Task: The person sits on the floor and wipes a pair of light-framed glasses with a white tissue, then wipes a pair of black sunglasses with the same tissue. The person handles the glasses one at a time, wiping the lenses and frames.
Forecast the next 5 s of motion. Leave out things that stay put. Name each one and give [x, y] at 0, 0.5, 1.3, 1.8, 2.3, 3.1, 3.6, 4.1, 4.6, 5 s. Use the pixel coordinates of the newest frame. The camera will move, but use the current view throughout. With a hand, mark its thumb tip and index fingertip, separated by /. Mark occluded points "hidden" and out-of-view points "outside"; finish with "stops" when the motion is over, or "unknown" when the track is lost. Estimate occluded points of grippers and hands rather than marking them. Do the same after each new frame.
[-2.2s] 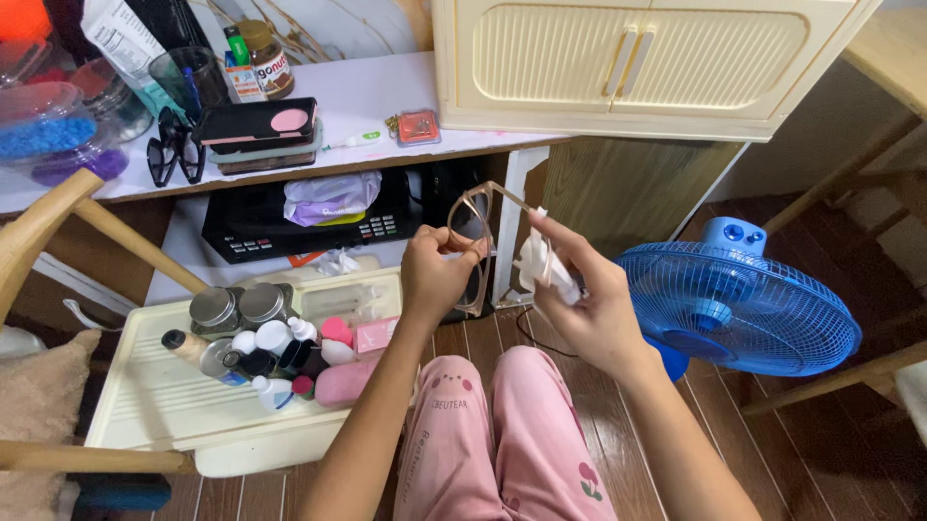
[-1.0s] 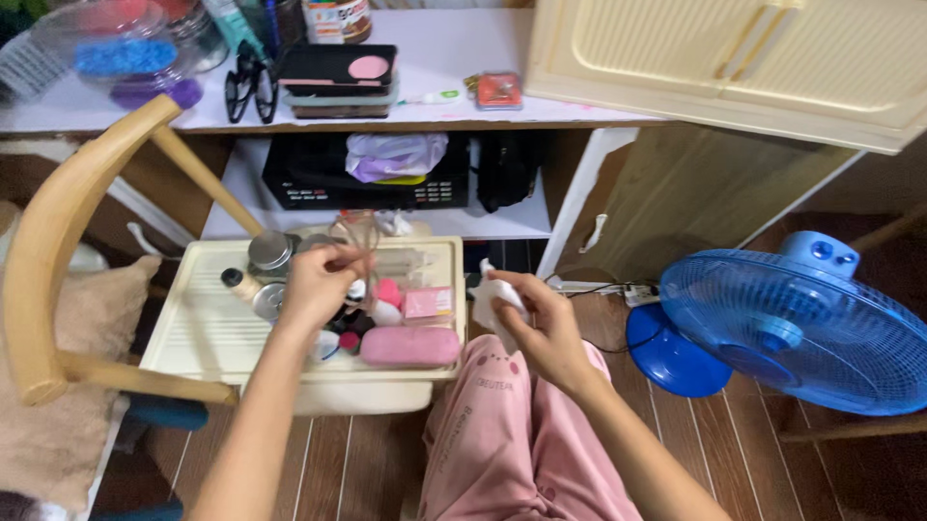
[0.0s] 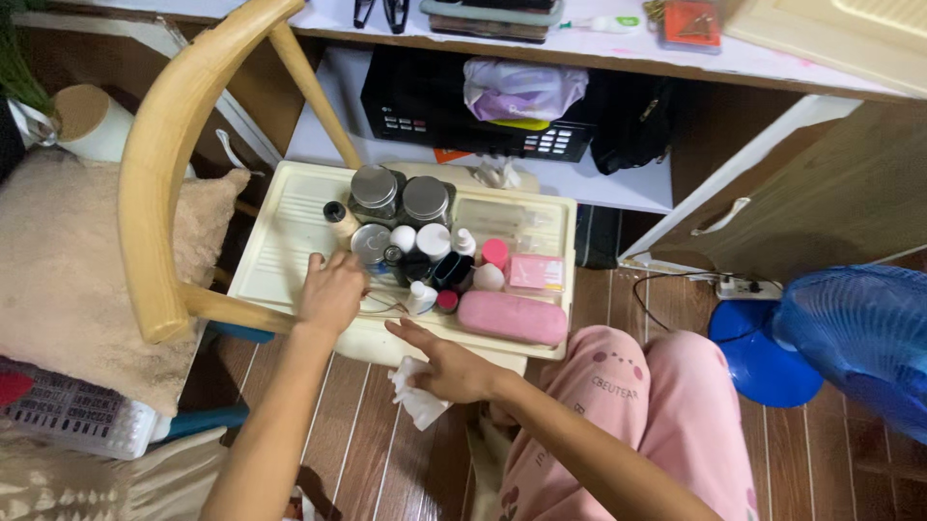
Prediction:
white tissue: [417, 392] [417, 377] [444, 294] [518, 198] [489, 87] [476, 80] [503, 63] [705, 142] [773, 203] [767, 209]
black sunglasses: [364, 10] [364, 10] [364, 10] [364, 10] outside outside outside [735, 54] [842, 129] [822, 139]
left hand: [351, 287]/[355, 290] [357, 286]/[360, 283] [365, 241]/[360, 235] [419, 117]/[413, 107] [363, 12]/outside outside/[342, 3] outside/[425, 8] [668, 72]/[663, 81] [806, 167]/[800, 142] [723, 148]/[706, 145]
right hand: [416, 385]/[390, 320] [412, 368]/[389, 323] [452, 282]/[439, 268] [534, 194]/[524, 179] [498, 79]/[489, 65] [479, 68]/[471, 59] [519, 41]/[503, 27] [734, 83]/[709, 97] [814, 144]/[790, 157] [818, 153]/[795, 158]

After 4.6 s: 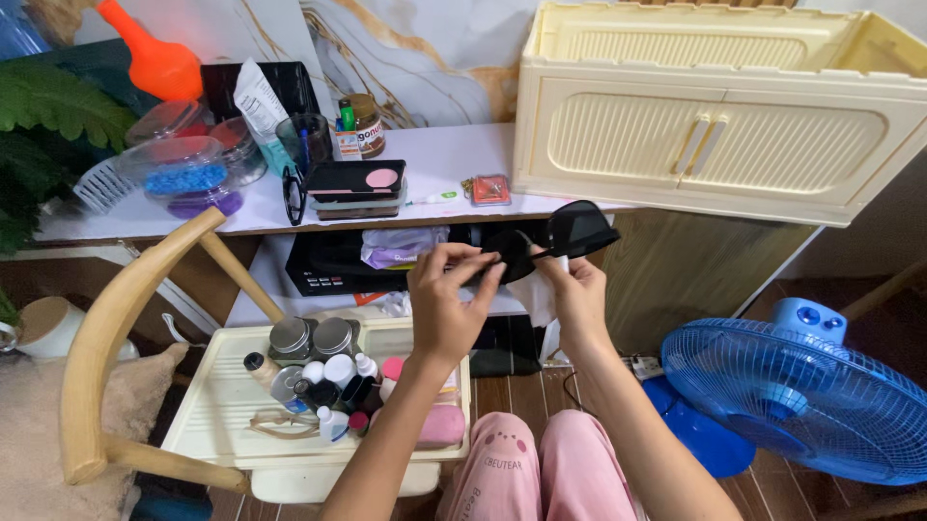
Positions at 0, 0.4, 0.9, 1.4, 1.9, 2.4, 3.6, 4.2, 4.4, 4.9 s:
white tissue: [536, 291] [541, 295] [545, 306] [569, 290] [563, 293] [553, 305] [560, 315] [582, 274] [582, 270] [570, 270]
black sunglasses: [547, 243] [556, 246] [556, 249] [555, 265] [558, 264] [542, 267] [541, 261] [571, 312] [572, 310] [597, 268]
left hand: [499, 271]/[492, 259] [477, 266]/[474, 265] [539, 284]/[531, 265] [541, 299]/[516, 293] [567, 264]/[538, 208] [529, 303]/[517, 265] [525, 274]/[521, 276] [557, 294]/[559, 296] [556, 294]/[559, 292] [554, 305]/[563, 291]
right hand: [540, 253]/[537, 262] [552, 257]/[545, 261] [547, 271]/[543, 260] [557, 273]/[562, 270] [547, 279]/[551, 275] [542, 277]/[547, 295] [575, 316]/[568, 280] [598, 304]/[584, 277] [585, 314]/[576, 274] [573, 310]/[563, 272]

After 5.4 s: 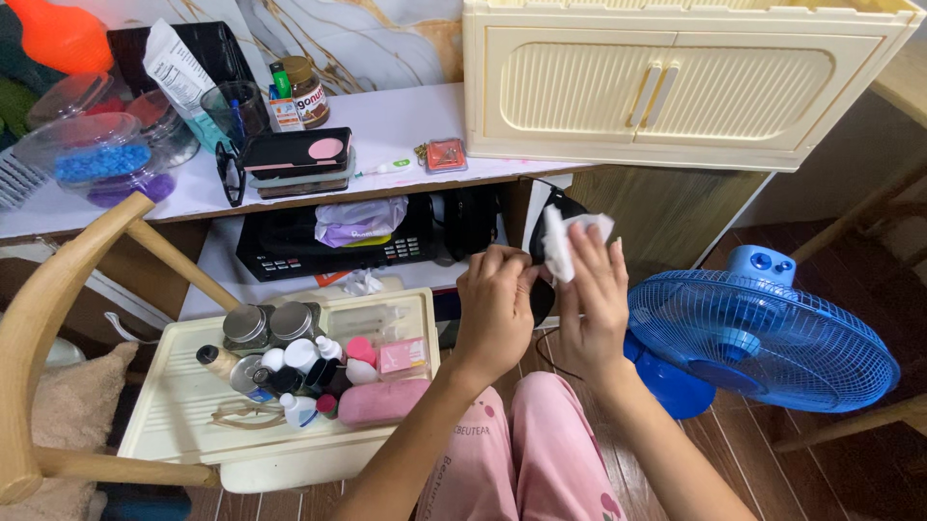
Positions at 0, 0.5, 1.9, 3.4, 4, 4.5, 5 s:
white tissue: [569, 237] [595, 208] [613, 234] [565, 247] [561, 269] [587, 277] [605, 250]
left hand: [533, 271]/[533, 267] [541, 275]/[547, 287] [540, 276]/[546, 289] [532, 284]/[536, 276] [533, 283]/[537, 280] [534, 271]/[535, 277] [536, 271]/[545, 287]
right hand: [567, 273]/[564, 242] [592, 223]/[592, 205] [601, 236]/[600, 236] [563, 283]/[548, 234] [565, 305]/[541, 261] [589, 301]/[567, 270] [619, 278]/[607, 233]

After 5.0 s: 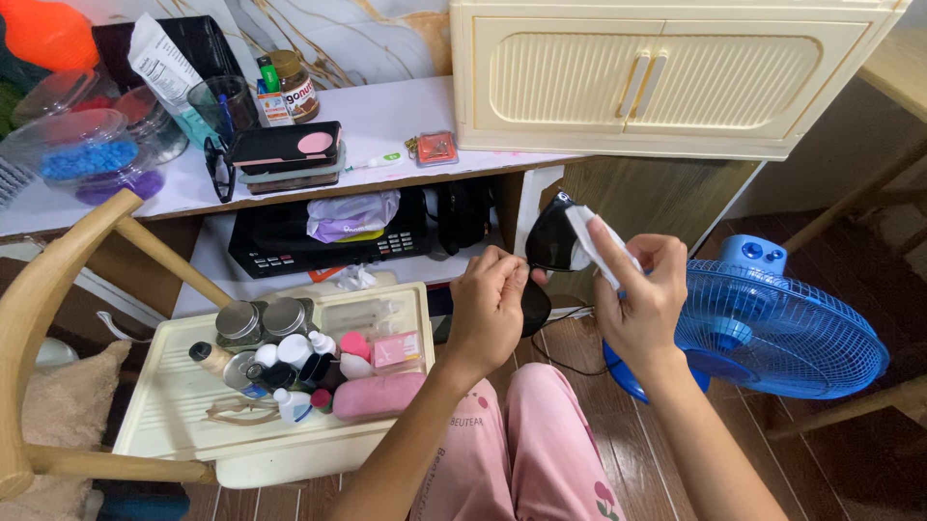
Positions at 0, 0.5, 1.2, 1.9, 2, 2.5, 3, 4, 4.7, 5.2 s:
white tissue: [594, 242] [556, 228] [553, 223] [568, 239] [564, 245] [542, 258] [548, 260] [577, 218] [534, 279] [543, 269]
black sunglasses: [546, 259] [539, 265] [536, 264] [526, 246] [525, 243] [535, 231] [534, 224] [537, 258] [500, 231] [497, 232]
left hand: [526, 263]/[535, 279] [526, 273]/[531, 270] [518, 269]/[526, 262] [505, 249]/[514, 258] [504, 247]/[513, 250] [512, 256]/[515, 258] [506, 248]/[510, 248] [514, 274]/[521, 267] [500, 252]/[519, 241] [499, 253]/[512, 245]
right hand: [609, 269]/[595, 224] [564, 254]/[550, 209] [542, 263]/[539, 208] [583, 276]/[572, 215] [577, 281]/[566, 221] [551, 287]/[530, 237] [556, 284]/[532, 242] [577, 251]/[560, 200] [535, 316]/[517, 268] [543, 307]/[530, 252]

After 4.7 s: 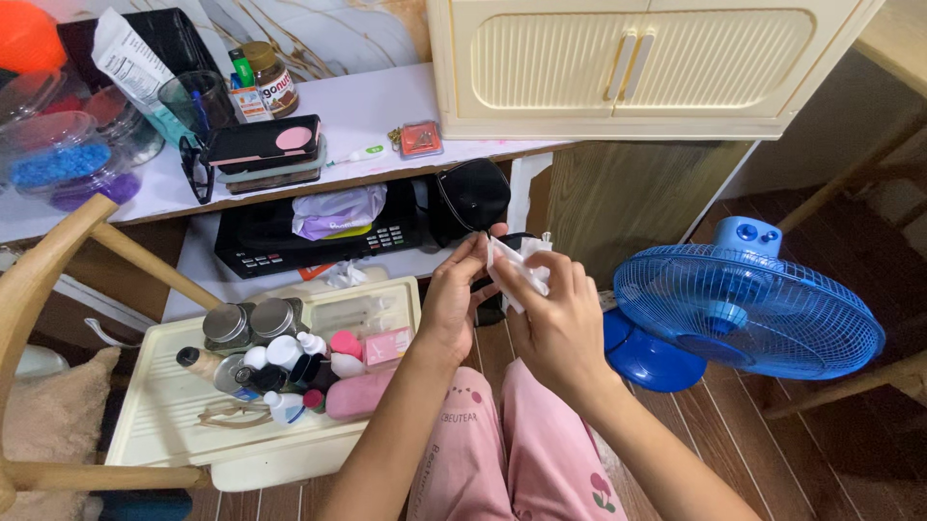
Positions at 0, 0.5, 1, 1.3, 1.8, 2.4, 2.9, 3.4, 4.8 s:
white tissue: [516, 268] [525, 258] [514, 263] [501, 280] [502, 270] [533, 261] [508, 240] [502, 275] [524, 237]
black sunglasses: [481, 220] [479, 221] [481, 212] [486, 203] [484, 208] [467, 204] [474, 200] [470, 196] [492, 216]
left hand: [482, 241]/[501, 230] [481, 243]/[494, 234] [478, 233]/[496, 226] [476, 212]/[493, 205] [472, 215]/[489, 210] [458, 216]/[474, 206] [472, 218]/[487, 208] [462, 212]/[477, 202] [485, 234]/[499, 222]
right hand: [519, 306]/[498, 258] [527, 296]/[510, 240] [523, 293]/[491, 261] [521, 304]/[475, 277] [524, 299]/[478, 260] [546, 287]/[512, 242] [516, 278]/[496, 223] [517, 313]/[490, 259] [516, 251]/[521, 215]

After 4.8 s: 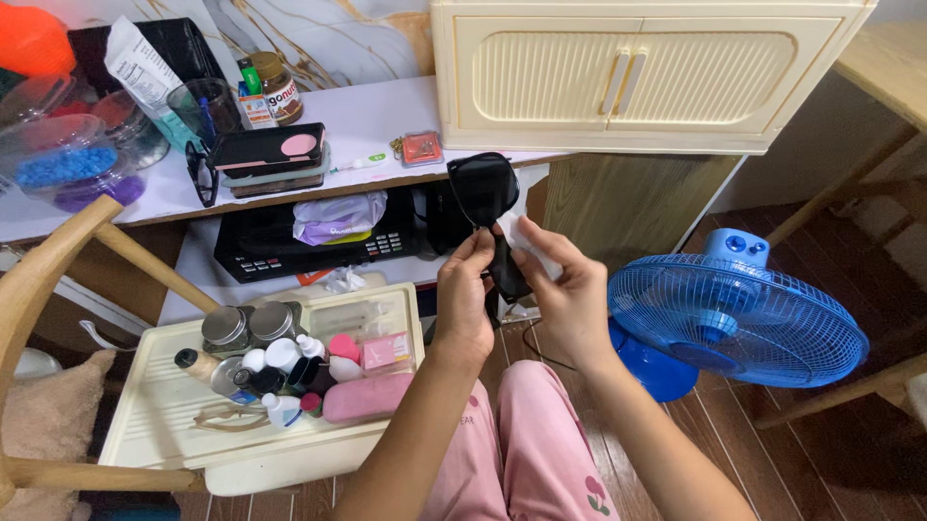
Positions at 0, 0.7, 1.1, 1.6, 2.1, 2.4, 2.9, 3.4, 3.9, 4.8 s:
white tissue: [523, 242] [530, 275] [488, 295] [499, 298] [502, 312] [506, 311] [519, 288] [487, 250] [440, 274] [486, 232]
black sunglasses: [492, 221] [473, 202] [460, 215] [444, 212] [495, 225] [492, 227] [472, 228] [435, 213] [390, 191] [432, 212]
left hand: [485, 238]/[499, 227] [458, 214]/[471, 202] [440, 221]/[458, 216] [424, 220]/[442, 217] [478, 232]/[496, 228] [475, 232]/[494, 229] [458, 234]/[476, 235] [422, 225]/[436, 223] [380, 211]/[396, 202] [424, 229]/[436, 232]
right hand: [516, 255]/[521, 220] [504, 287]/[520, 264] [494, 307]/[495, 292] [518, 309]/[508, 293] [501, 312]/[491, 305] [513, 308]/[502, 302] [536, 286]/[524, 273] [502, 268]/[487, 245] [444, 267]/[432, 254] [492, 241]/[484, 229]

